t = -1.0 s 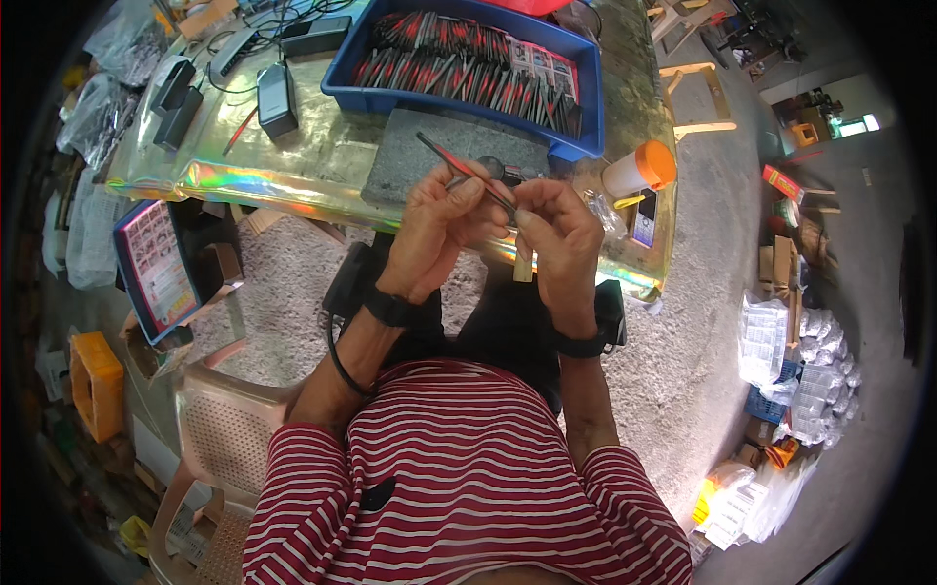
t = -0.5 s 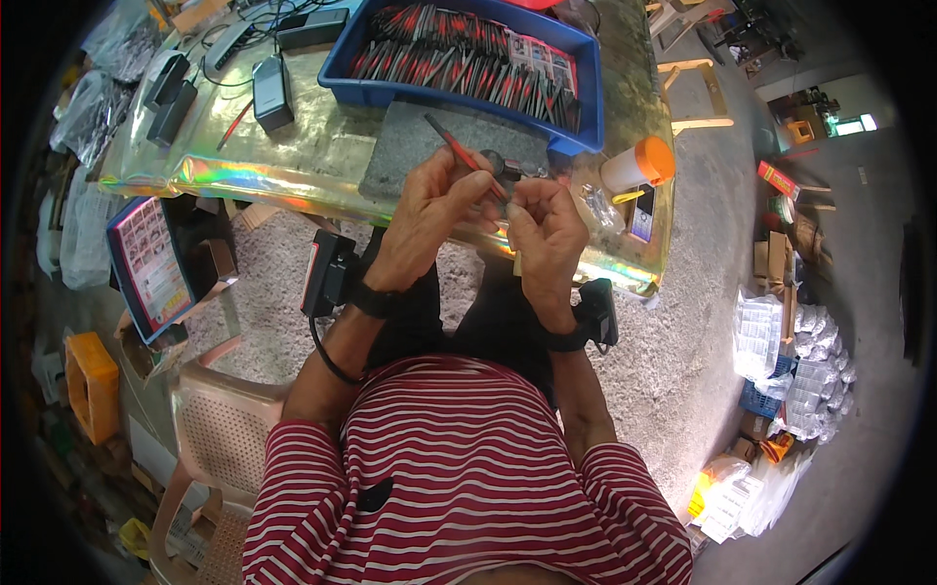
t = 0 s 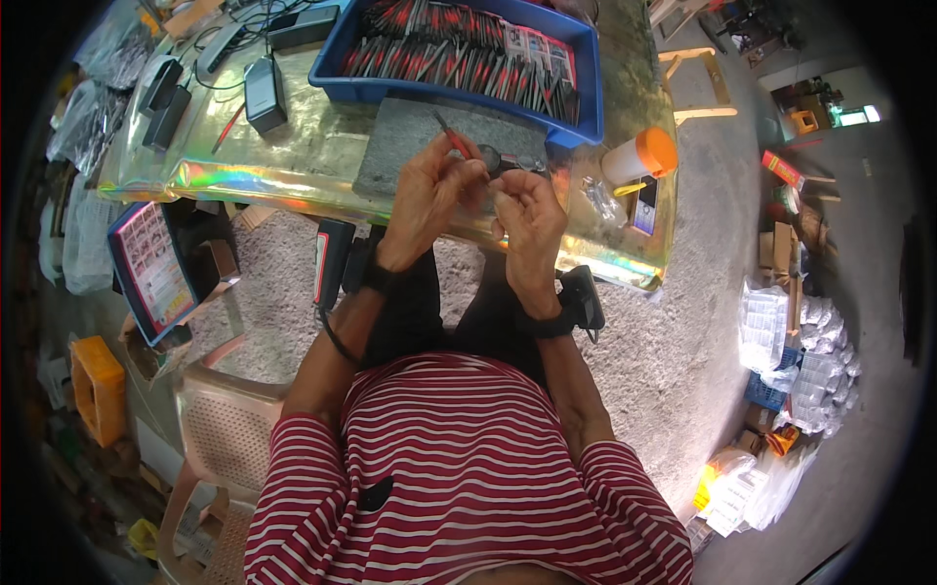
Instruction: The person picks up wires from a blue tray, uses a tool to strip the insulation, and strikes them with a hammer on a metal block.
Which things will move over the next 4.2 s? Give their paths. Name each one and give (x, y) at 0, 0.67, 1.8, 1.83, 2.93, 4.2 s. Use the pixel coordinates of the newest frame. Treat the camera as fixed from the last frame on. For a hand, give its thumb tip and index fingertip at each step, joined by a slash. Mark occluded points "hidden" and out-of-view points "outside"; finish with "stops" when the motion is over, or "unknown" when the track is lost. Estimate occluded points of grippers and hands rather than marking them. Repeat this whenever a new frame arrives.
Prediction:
red and black tweezer-like tool: (460, 143) (471, 126) (493, 145) (493, 145) (502, 144) (439, 98)
hammer with wooden handle: (501, 222) (501, 222) (547, 191) (550, 186) (600, 148) (528, 200)
left hand: (480, 162)/(478, 159) (483, 140)/(483, 143) (487, 155)/(491, 149) (486, 156)/(491, 149) (497, 158)/(496, 149) (459, 102)/(457, 99)
right hand: (500, 195)/(506, 179) (552, 227)/(549, 224) (552, 211)/(538, 225) (557, 208)/(544, 224) (612, 197)/(614, 187) (530, 213)/(522, 241)

